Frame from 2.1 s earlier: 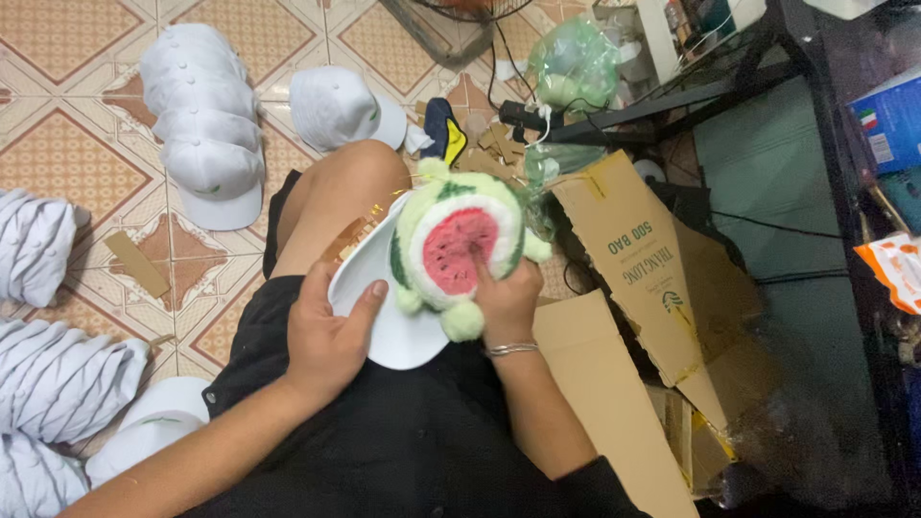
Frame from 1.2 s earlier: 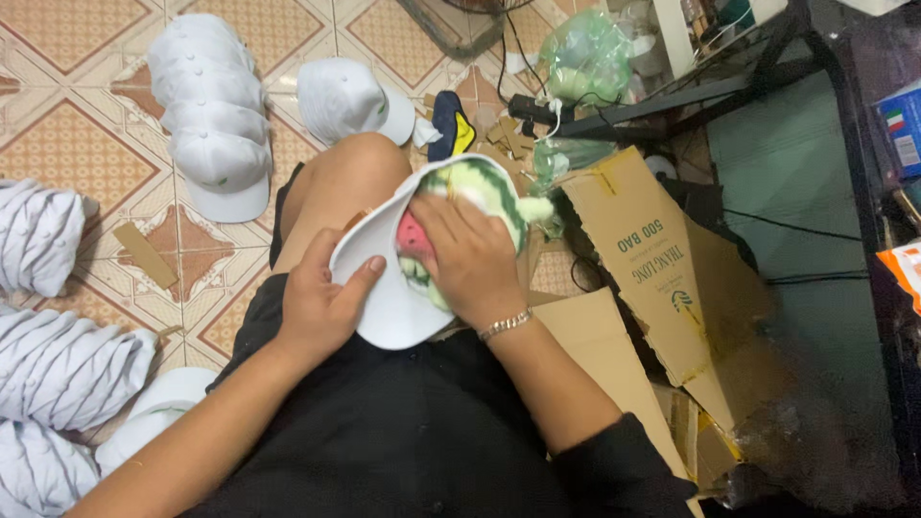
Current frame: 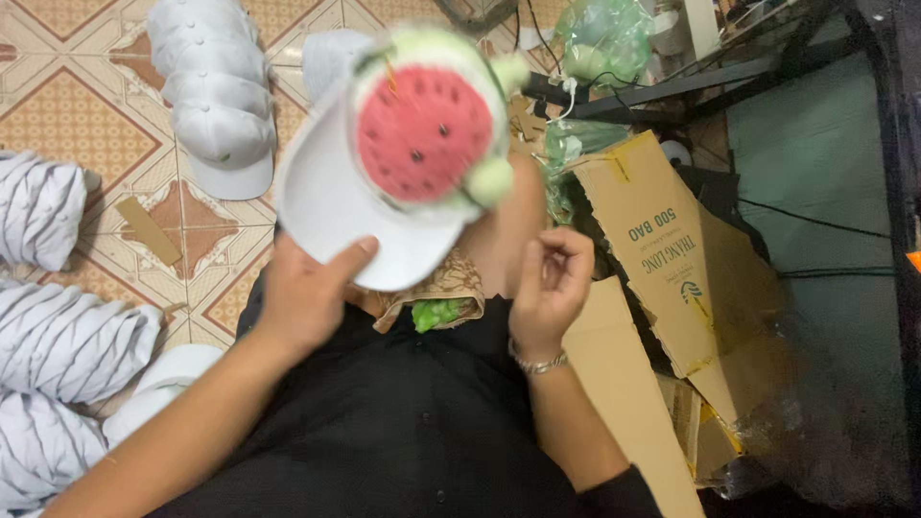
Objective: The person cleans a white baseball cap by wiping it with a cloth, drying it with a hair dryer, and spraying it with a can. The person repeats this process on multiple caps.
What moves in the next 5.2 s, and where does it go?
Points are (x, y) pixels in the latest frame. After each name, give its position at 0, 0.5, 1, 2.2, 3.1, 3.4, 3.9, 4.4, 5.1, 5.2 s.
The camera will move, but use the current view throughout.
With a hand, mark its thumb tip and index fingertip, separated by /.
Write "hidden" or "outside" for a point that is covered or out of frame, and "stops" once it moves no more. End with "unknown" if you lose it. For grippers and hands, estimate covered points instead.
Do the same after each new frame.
white baseball cap with green sprout logo: (377, 187) (302, 192) (362, 306) (385, 292) (454, 292) (411, 282) (399, 257) (392, 252) (434, 313) (429, 307)
watermelon plush toy: (429, 127) (391, 161) hidden hidden hidden hidden hidden (459, 283) hidden hidden
brown and green patterned cloth: (436, 292) (473, 292) (460, 262) (458, 280) (525, 281) (457, 246) (436, 253) (419, 254) (502, 303) (494, 297)
left hand: (370, 248)/(368, 224) (244, 219)/(271, 203) (379, 300)/(392, 266) (370, 298)/(377, 249) (490, 401)/(494, 321) (435, 370)/(435, 271) (419, 353)/(378, 261) (391, 323)/(365, 268) (377, 362)/(430, 353) (378, 359)/(428, 352)
right hand: (503, 243)/(520, 230) (513, 279)/(518, 244) (421, 343)/(431, 258) (465, 303)/(507, 250) (425, 313)/(441, 282) (425, 370)/(425, 320) (415, 297)/(437, 250) (408, 324)/(404, 308) (486, 309)/(504, 287) (483, 290)/(502, 266)

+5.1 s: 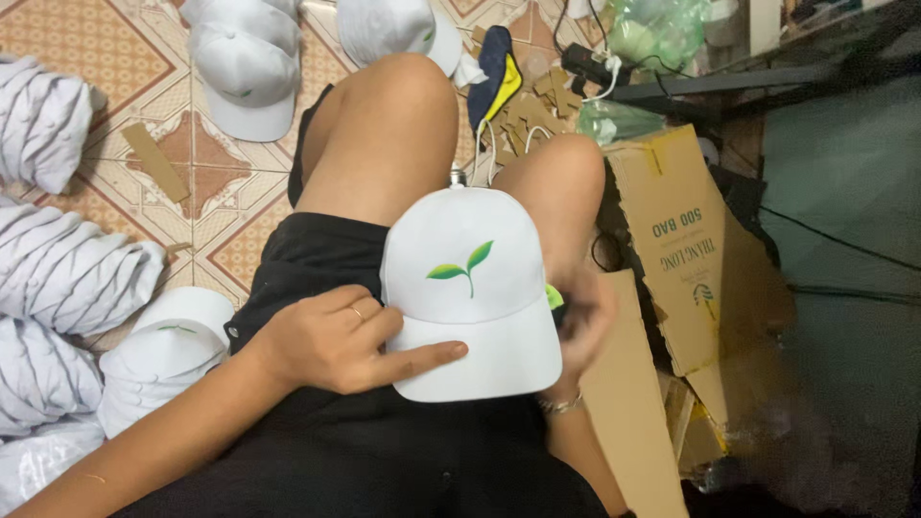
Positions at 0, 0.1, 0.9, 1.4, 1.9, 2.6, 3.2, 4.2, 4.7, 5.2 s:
white baseball cap with green sprout logo: (469, 292) (471, 289) (534, 179) outside outside outside outside outside outside outside
brown and green patterned cloth: (554, 298) (555, 295) hidden hidden outside hidden hidden hidden (561, 73) hidden
white handheld steamer-style dryer: hidden hidden (397, 156) (397, 156) (394, 169) (460, 119) (711, 74) (674, 103) (648, 121) (647, 97)
left hand: (406, 338)/(468, 340) (408, 336)/(468, 338) (448, 303)/(434, 211) outside outside outside outside outside outside outside
right hand: (520, 293)/(542, 272) (519, 272)/(542, 249) (518, 167)/(564, 136) (494, 106)/(524, 84) (388, 174)/(410, 165) (435, 139)/(429, 130) (632, 76)/(635, 72) (627, 105)/(629, 96) (611, 121)/(600, 130) (594, 110)/(588, 99)

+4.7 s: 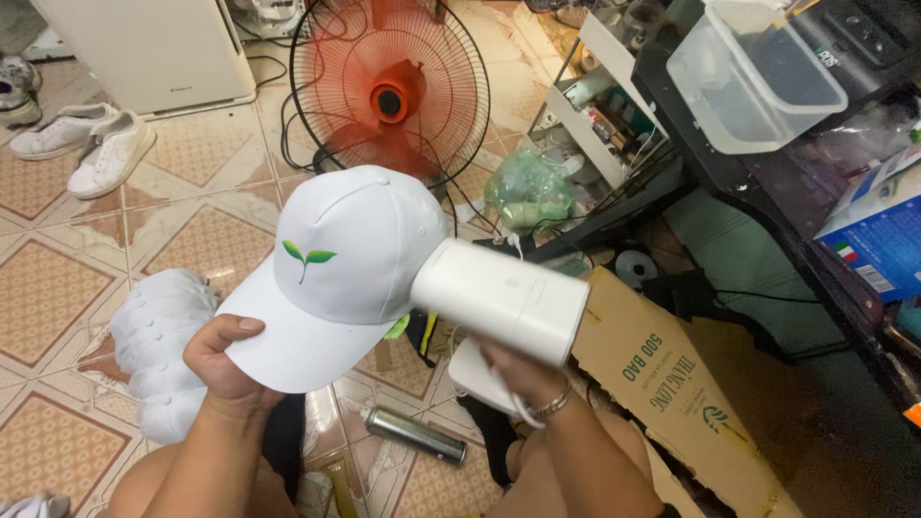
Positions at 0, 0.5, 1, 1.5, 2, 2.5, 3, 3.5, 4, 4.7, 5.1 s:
white baseball cap with green sprout logo: (338, 273) (336, 264) (331, 276) (302, 264) (301, 255) (299, 260) (325, 273) (320, 274) (319, 271) (320, 272) (325, 262)
brown and green patterned cloth: (397, 327) hidden hidden hidden hidden hidden hidden hidden hidden hidden (266, 244)
white handheld steamer-style dryer: (497, 312) (482, 299) (437, 326) (430, 300) (419, 289) (411, 312) (464, 278) (447, 306) (447, 292) (480, 271) (484, 278)
left hand: (246, 321)/(295, 266) (280, 320)/(306, 279) (333, 333)/(342, 318) (312, 340)/(323, 331) (281, 337)/(288, 323) (308, 336)/(318, 329) (322, 334)/(330, 312) (309, 330)/(320, 299) (318, 333)/(327, 306) (290, 342)/(308, 313) (292, 347)/(310, 293)
right hand: (473, 320)/(473, 324) (453, 321)/(446, 310) (422, 332)/(428, 309) (415, 328)/(419, 333) (393, 331)/(393, 334) (401, 331)/(404, 316) (435, 309)/(440, 315) (442, 308)/(446, 298) (425, 318)/(430, 309) (448, 310)/(451, 319) (452, 313)/(451, 315)

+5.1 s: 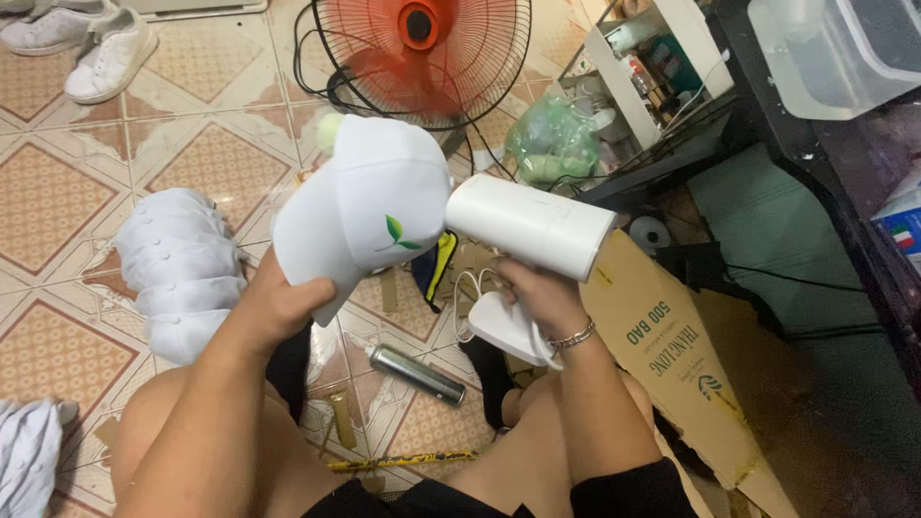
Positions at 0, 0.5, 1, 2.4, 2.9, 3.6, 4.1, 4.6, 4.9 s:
white baseball cap with green sprout logo: (366, 204) (386, 210) (378, 208) (317, 264) (333, 235) (342, 230) (345, 231) (356, 234) (367, 223)
watermelon plush toy: (330, 132) (355, 154) (361, 139) (355, 174) hidden hidden hidden hidden hidden
brown and green patterned cloth: (307, 178) (341, 193) (336, 179) hidden (379, 317) (403, 298) (407, 292) hidden hidden
white handheld steamer-style dryer: (527, 239) (494, 256) (514, 244) (537, 255) (552, 241) (526, 260) (515, 269) (531, 251) (515, 263)
left hand: (329, 289)/(347, 236) (351, 304)/(381, 227) (316, 309)/(350, 226) (197, 314)/(251, 239) (220, 284)/(264, 224) (252, 284)/(299, 221) (263, 291)/(303, 224) (316, 298)/(331, 237) (366, 299)/(368, 260)
right hand: (486, 271)/(484, 273) (472, 274)/(475, 274) (485, 273)/(488, 282) (524, 297)/(527, 245) (515, 282)/(518, 272) (503, 269)/(508, 259) (503, 272)/(509, 252) (505, 271)/(507, 246) (488, 277)/(486, 248)

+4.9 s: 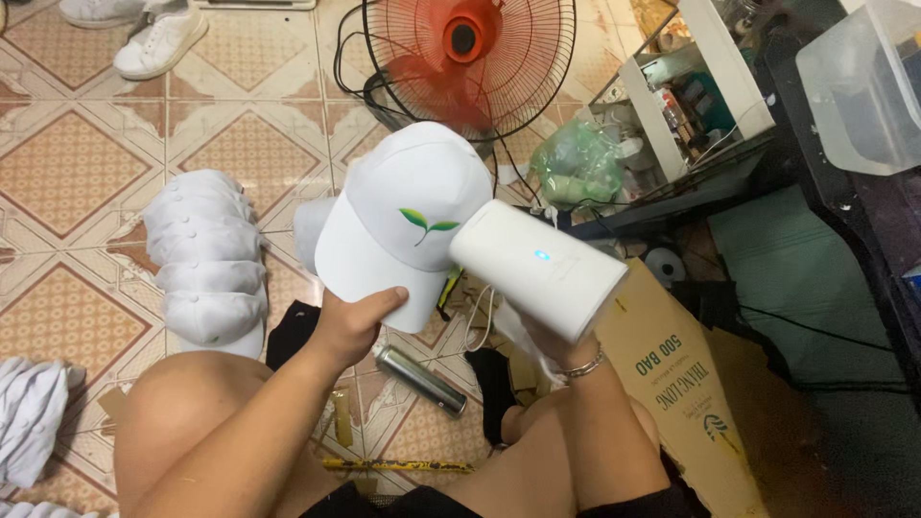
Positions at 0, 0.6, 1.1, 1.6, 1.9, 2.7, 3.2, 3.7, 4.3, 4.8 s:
white baseball cap with green sprout logo: (403, 223) (392, 223) (389, 227) (389, 215) (385, 209) (434, 241) (444, 240) (410, 213) (412, 205) (405, 217)
white handheld steamer-style dryer: (538, 276) (519, 268) (505, 286) (503, 281) (495, 283) (580, 245) (582, 249) (534, 274) (538, 268) (507, 287)
left hand: (395, 296)/(399, 258) (399, 298)/(400, 263) (393, 304)/(395, 275) (397, 293)/(400, 273) (392, 294)/(396, 268) (328, 290)/(400, 243) (406, 314)/(426, 280) (415, 286)/(415, 262) (417, 293)/(421, 271) (410, 300)/(414, 277)
right hand: (511, 287)/(512, 259) (489, 290)/(485, 267) (495, 286)/(501, 260) (484, 285)/(486, 272) (484, 289)/(479, 268) (542, 243)/(545, 245) (540, 241)/(544, 236) (515, 287)/(517, 266) (515, 288)/(511, 264) (500, 288)/(500, 264)

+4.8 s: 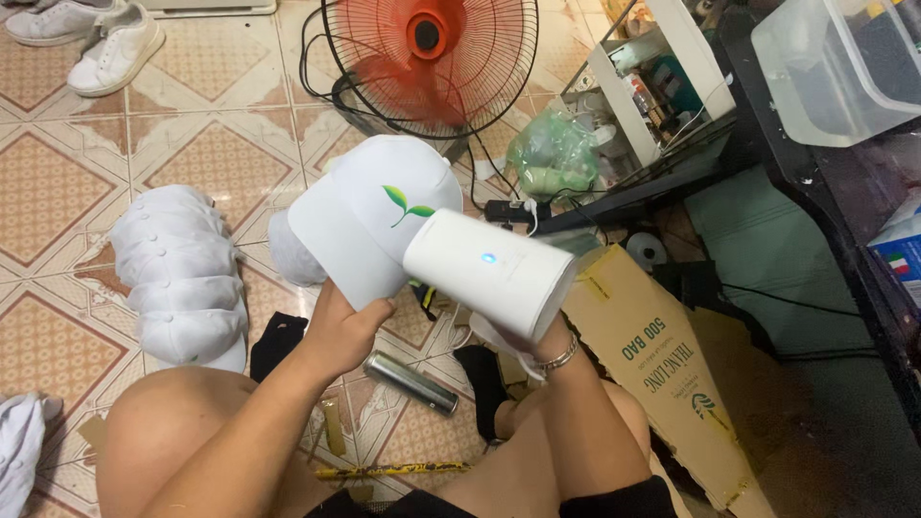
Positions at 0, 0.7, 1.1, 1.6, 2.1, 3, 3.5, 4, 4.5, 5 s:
white baseball cap with green sprout logo: (377, 216) (281, 180) (227, 153) (231, 163) (276, 158) (357, 344) (393, 408) (388, 415) (378, 429) (389, 413)
brown and green patterned cloth: hidden (347, 229) (309, 170) (314, 154) (359, 173) hidden hidden hidden hidden (289, 451)
white handheld steamer-style dryer: (489, 281) (497, 240) (443, 284) stops
silver spray can: (412, 383) (412, 383) (412, 383) (411, 353) (391, 345) outside outside outside outside outside
left hand: (387, 301)/(391, 277) (307, 241)/(286, 199) (180, 189)/(208, 143) (202, 195)/(219, 165) (273, 213)/(273, 183) (377, 433)/(383, 432) (400, 504)/(405, 517) outside outside outside
right hand: (481, 283)/(479, 258) (463, 247)/(476, 241) (441, 297)/(450, 274) (415, 308)/(425, 290) (375, 333)/(398, 293) (571, 515)/(544, 413) outside/(630, 471) outside/(590, 494) outside/(553, 507) outside/(558, 505)

